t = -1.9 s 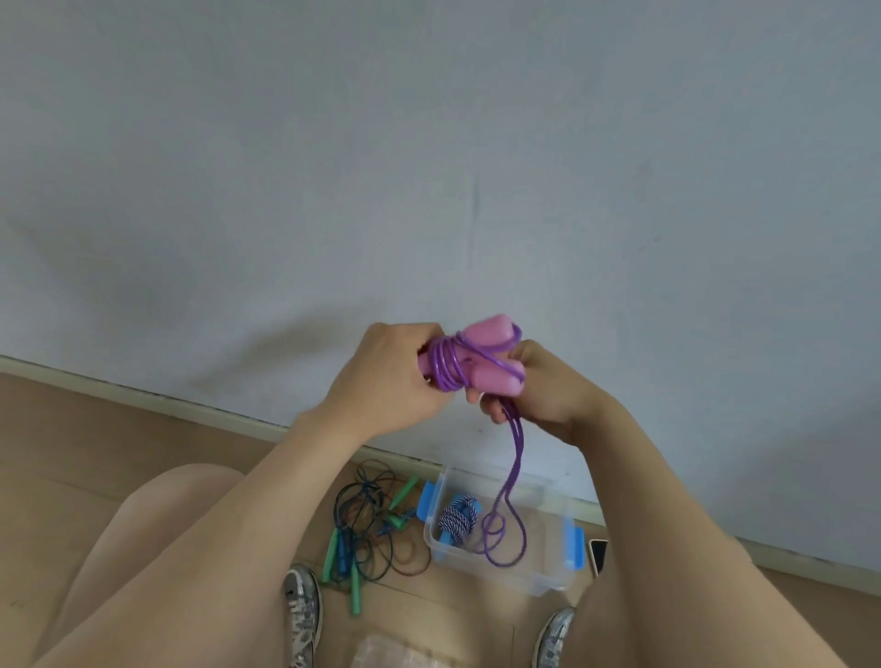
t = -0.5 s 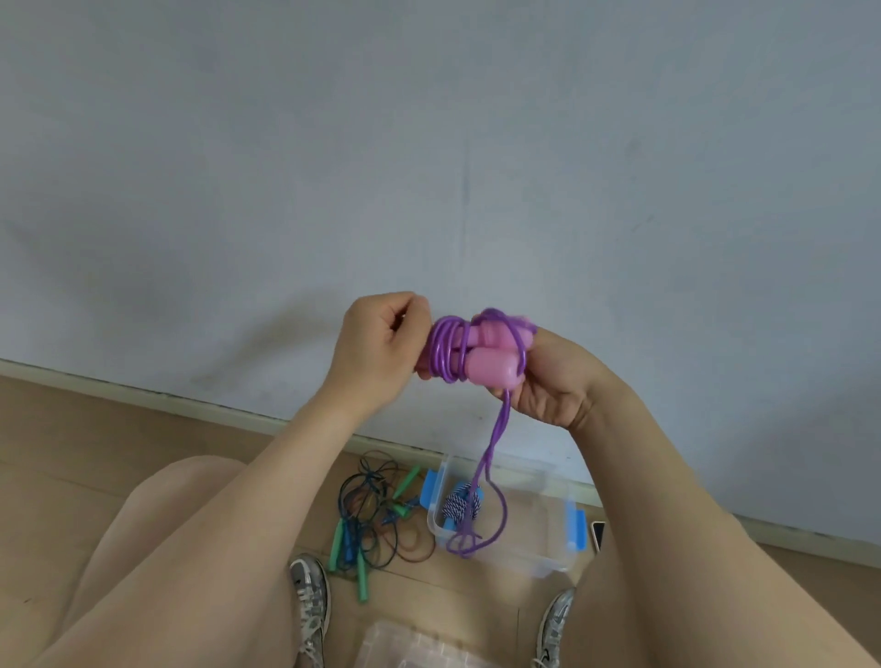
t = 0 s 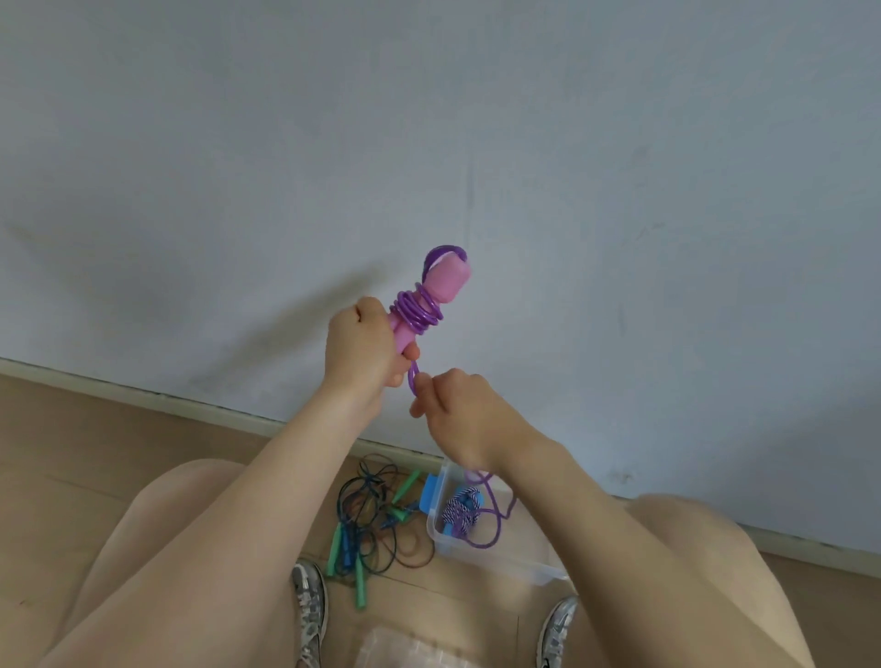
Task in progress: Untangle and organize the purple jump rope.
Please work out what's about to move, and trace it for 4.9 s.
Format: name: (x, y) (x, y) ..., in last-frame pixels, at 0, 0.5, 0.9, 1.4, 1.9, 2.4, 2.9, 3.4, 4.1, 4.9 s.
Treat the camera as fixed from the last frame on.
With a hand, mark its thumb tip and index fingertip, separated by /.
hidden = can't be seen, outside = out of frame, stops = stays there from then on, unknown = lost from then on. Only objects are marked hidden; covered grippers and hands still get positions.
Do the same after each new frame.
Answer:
purple jump rope with pink handles: (417, 309) (424, 378) (447, 389) (420, 344) (459, 384) (467, 405) (474, 409) (460, 397) (434, 348) (425, 326)
left hand: (369, 313)/(398, 340) (397, 320)/(391, 349) (424, 305)/(412, 359) (368, 285)/(376, 340) (443, 344)/(431, 372) (460, 374)/(430, 384) (460, 406)/(439, 398) (449, 340)/(434, 379) (397, 314)/(397, 342) (392, 314)/(397, 336)
right hand: (420, 376)/(420, 416) (431, 378)/(443, 382) (472, 347)/(461, 346) (418, 399)/(427, 449) (456, 354)/(465, 370) (467, 334)/(478, 360) (464, 336)/(471, 360) (484, 340)/(485, 364) (433, 387)/(427, 436) (488, 347)/(473, 386)

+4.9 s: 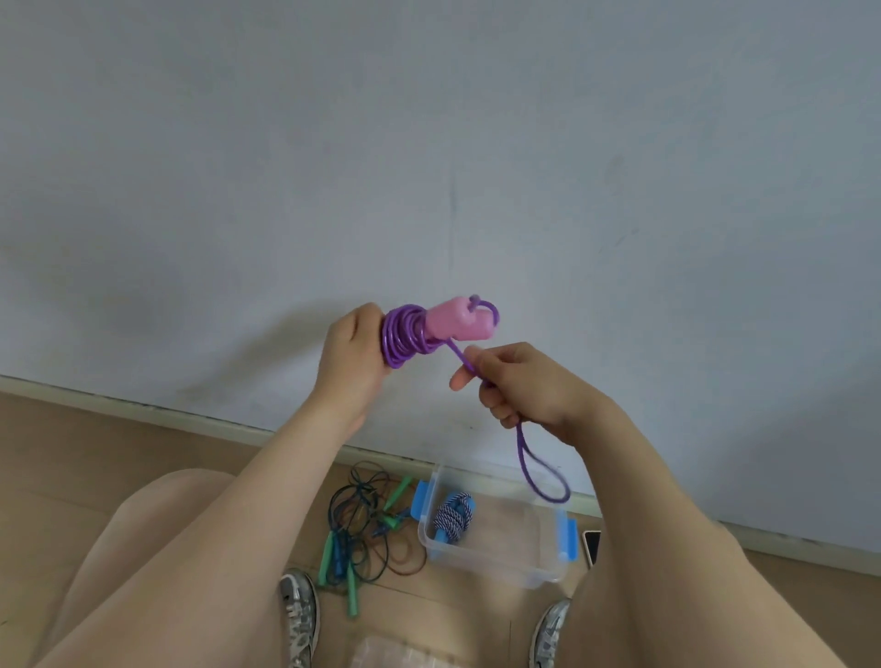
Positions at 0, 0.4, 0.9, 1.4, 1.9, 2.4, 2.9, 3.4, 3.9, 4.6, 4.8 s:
purple jump rope with pink handles: (410, 333) (407, 378) (433, 369) (442, 356) (432, 357) (420, 379) (425, 384) (416, 374) (411, 368) (407, 383) (403, 385)
left hand: (378, 322)/(383, 344) (365, 335)/(372, 361) (420, 329)/(409, 365) (414, 299)/(461, 328) (475, 362)/(472, 360) (448, 359)/(451, 353) (454, 368)/(456, 359) (443, 355)/(455, 351) (435, 351)/(445, 325) (420, 297)/(447, 363) (427, 310)/(447, 360)
right hand: (472, 353)/(458, 391) (429, 391)/(453, 416) (474, 342)/(444, 331) (484, 282)/(461, 344) (476, 316)/(473, 356) (478, 318)/(488, 303) (496, 306)/(492, 286) (462, 308)/(457, 293) (485, 297)/(452, 286) (456, 324)/(431, 310) (459, 336)/(433, 301)

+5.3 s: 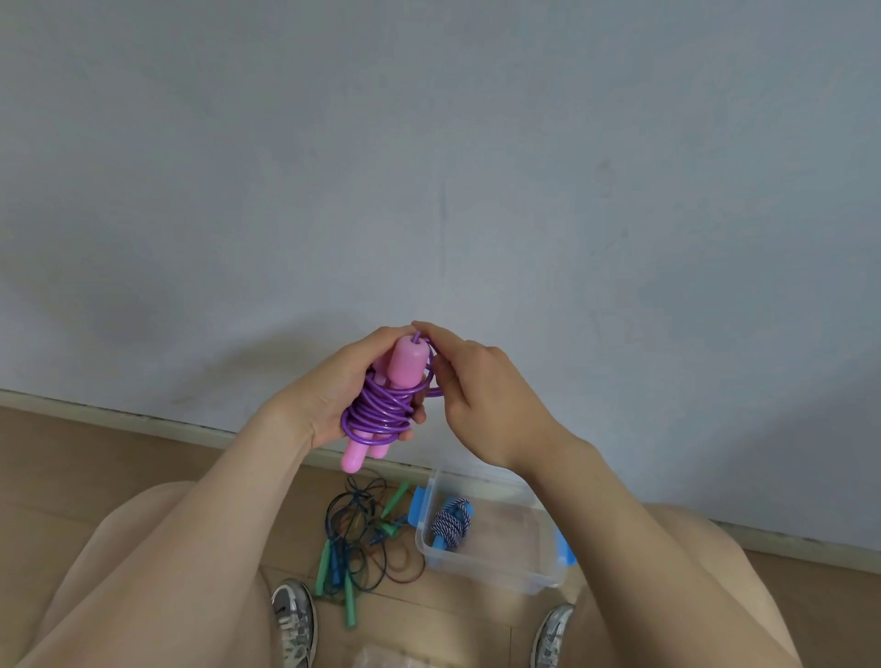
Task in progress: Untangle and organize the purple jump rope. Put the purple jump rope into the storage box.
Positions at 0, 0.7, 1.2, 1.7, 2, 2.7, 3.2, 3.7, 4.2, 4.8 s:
purple jump rope with pink handles: (384, 405) (397, 391) (404, 385) (411, 389) (414, 396) (405, 405) (408, 410) (410, 437) (437, 424) (485, 516)
left hand: (418, 332)/(430, 385) (439, 336)/(432, 338) (422, 319)/(413, 321) (418, 323)/(432, 335) (420, 328)/(431, 338) (442, 351)/(450, 344) (437, 346)/(432, 350) (466, 361)/(452, 381) (437, 362)/(444, 384) (416, 465)/(429, 469)
right hand: (448, 371)/(412, 333) (453, 346)/(436, 337) (445, 342)/(437, 336) (444, 339)/(435, 331) (446, 344)/(430, 341) (434, 352)/(429, 346) (446, 348)/(439, 362) (465, 337)/(458, 340) (422, 420)/(430, 400) (481, 520)/(484, 529)

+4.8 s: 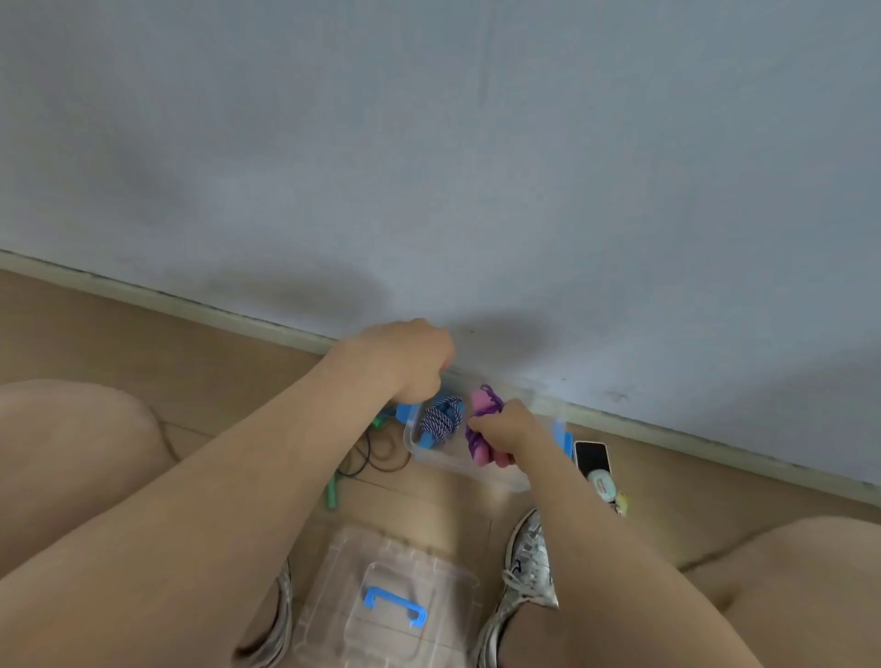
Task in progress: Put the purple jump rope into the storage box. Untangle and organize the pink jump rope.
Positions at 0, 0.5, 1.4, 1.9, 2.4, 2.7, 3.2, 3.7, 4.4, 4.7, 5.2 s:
purple jump rope with pink handles: (486, 426) (471, 422) (471, 437) stops
tangled bunch of jump ropes with green and blue handles: (366, 448) (366, 448) (366, 448) (327, 411) (330, 435) (320, 415) (343, 384) (364, 326) (373, 301) (368, 302) (395, 266)
left hand: (415, 371)/(430, 375) (395, 369)/(403, 376) (333, 383)/(342, 380) (299, 399)/(313, 397) (291, 387)/(305, 385) (294, 351)/(318, 341) (353, 342)/(349, 317) (366, 284)/(366, 278) (369, 237)/(384, 245) (395, 215)/(400, 217) (379, 245)/(379, 223)
right hand: (481, 430)/(484, 441) (462, 439)/(463, 431) (430, 414)/(419, 424) (359, 435)/(353, 413) (361, 422)/(363, 414) (342, 399)/(347, 402) (348, 303)/(358, 301) (445, 251)/(395, 217) (391, 293)/(404, 257) (396, 253)/(388, 251) (435, 215)/(415, 218)

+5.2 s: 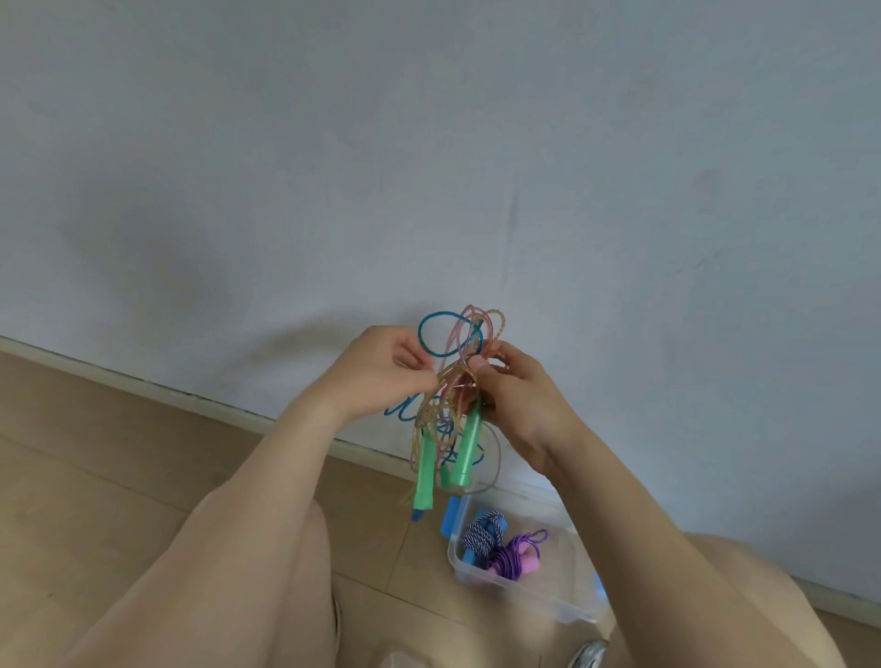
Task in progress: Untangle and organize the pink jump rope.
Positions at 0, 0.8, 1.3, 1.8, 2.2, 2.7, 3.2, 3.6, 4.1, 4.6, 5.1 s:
tangled bunch of jump ropes with green and blue handles: (449, 399) (420, 410) (386, 442) (373, 537) (396, 526) (425, 505) (405, 466) (378, 487) (389, 478) (398, 455) (399, 423)
left hand: (437, 384)/(437, 370) (410, 341)/(392, 354) (419, 317)/(420, 321) (421, 320)/(422, 328) (435, 299)/(445, 320) (426, 407)/(435, 434) (417, 321)/(432, 342) (432, 379)/(452, 360) (398, 416)/(419, 407) (390, 420)/(378, 426) (341, 405)/(364, 386)
right hand: (475, 363)/(461, 365) (471, 387)/(456, 409) (418, 386)/(427, 347) (461, 353)/(457, 358) (427, 372)/(417, 406) (582, 305)/(552, 307) (458, 498)/(489, 502) (433, 391)/(451, 345) (462, 342)/(453, 351) (565, 339)/(546, 333) (448, 368)/(434, 380)

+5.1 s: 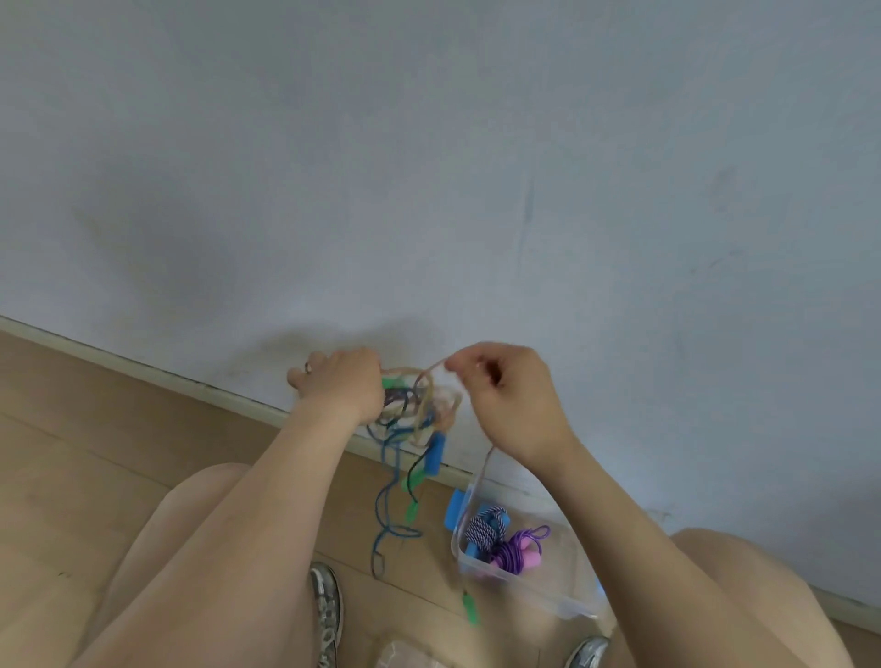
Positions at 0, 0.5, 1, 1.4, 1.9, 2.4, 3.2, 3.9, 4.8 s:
tangled bunch of jump ropes with green and blue handles: (410, 413) (419, 420) (411, 428) (412, 388) (417, 384) (415, 398) (426, 396) (447, 391) (400, 394)
left hand: (352, 395)/(374, 377) (404, 401)/(440, 386) (418, 407)/(411, 395) (399, 376)/(383, 370) (402, 374)/(388, 382) (401, 357)/(412, 350) (393, 348)/(376, 342) (418, 362)/(427, 373) (399, 357)/(391, 370)
right hand: (461, 360)/(447, 371) (473, 346)/(461, 362) (474, 349)/(463, 364) (448, 390)/(429, 409) (420, 399)/(415, 406) (453, 368)/(454, 387) (464, 364)/(449, 375) (532, 346)/(508, 338) (466, 401)/(458, 401)

